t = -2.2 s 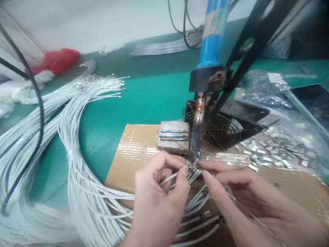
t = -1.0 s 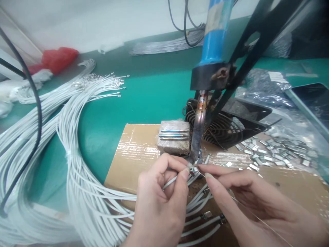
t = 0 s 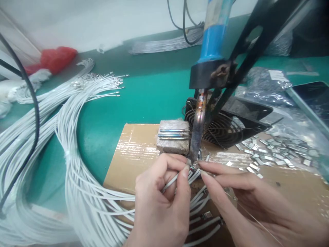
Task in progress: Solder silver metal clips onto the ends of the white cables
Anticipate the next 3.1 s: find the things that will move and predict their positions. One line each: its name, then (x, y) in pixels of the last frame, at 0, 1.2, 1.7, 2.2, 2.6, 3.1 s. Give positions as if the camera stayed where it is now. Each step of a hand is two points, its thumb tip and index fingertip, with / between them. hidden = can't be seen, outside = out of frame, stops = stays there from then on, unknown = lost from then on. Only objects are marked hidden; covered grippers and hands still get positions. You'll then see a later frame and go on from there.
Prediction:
white cable: (170, 183) (170, 183) (175, 199) (165, 231) hidden hidden
thin solder wire: (252, 217) (250, 219) (259, 231) outside outside outside
left hand: (192, 170)/(190, 177) (194, 172)/(192, 179) (192, 185)/(186, 193) (177, 211)/(187, 222) (157, 198)/(163, 202) (156, 195)/(158, 201)
right hand: (202, 179)/(210, 186) (204, 184)/(209, 187) (212, 193)/(217, 197) outside/(300, 194) outside/(307, 204) (292, 194)/(276, 191)

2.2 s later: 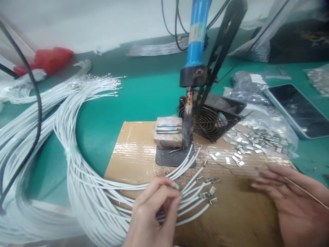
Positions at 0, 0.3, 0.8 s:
thin solder wire: (306, 191) (307, 197) (325, 216)
left hand: (172, 195)/(181, 203) (155, 186)/(160, 189) (153, 184)/(156, 188)
right hand: outside/(272, 174) (314, 180)/(276, 182) (264, 173)/(254, 174)

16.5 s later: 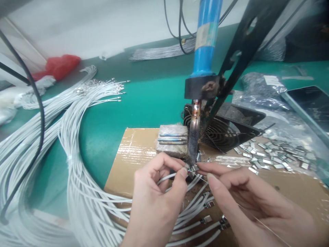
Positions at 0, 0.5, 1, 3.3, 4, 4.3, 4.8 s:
white cable: (167, 177) (167, 177) (173, 200) hidden (189, 235) (183, 242) outside
thin solder wire: (258, 220) (257, 219) (283, 230) (314, 226) outside outside outside
silver metal clip: (192, 169) (191, 169) (198, 180) hidden hidden hidden hidden
left hand: (187, 168)/(187, 176) (188, 167)/(185, 174) (196, 185)/(189, 197) unknown
right hand: (206, 178)/(213, 195) (206, 179)/(213, 196) (232, 185)/(220, 187) (243, 179)/(243, 181) (217, 226)/(209, 225) (221, 222)/(213, 218) (231, 230)/(221, 207)

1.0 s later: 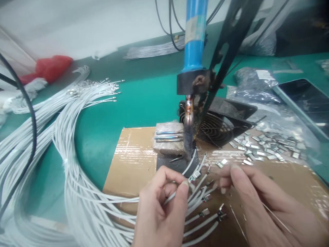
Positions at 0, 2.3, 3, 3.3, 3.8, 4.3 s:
white cable: (171, 197) hidden (188, 229) (182, 236) (186, 246) (187, 241)
thin solder wire: (276, 218) (305, 212) outside outside outside hidden
right hand: (228, 178)/(217, 180) (239, 172)/(239, 174) (214, 219)/(207, 218) (218, 215)/(211, 211) (227, 221)/(218, 200) (265, 211)/(245, 201)

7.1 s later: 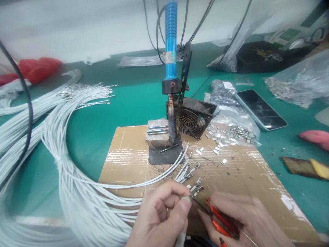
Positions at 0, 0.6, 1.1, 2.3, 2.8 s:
white cable: (184, 199) (181, 194) (181, 196) (186, 193) (177, 188)
thin solder wire: hidden (246, 234) (247, 240) (240, 241) hidden
left hand: (199, 193)/(191, 205) (190, 185)/(187, 202) (192, 187)/(186, 203) (200, 185)/(192, 197) (184, 183)/(178, 194)

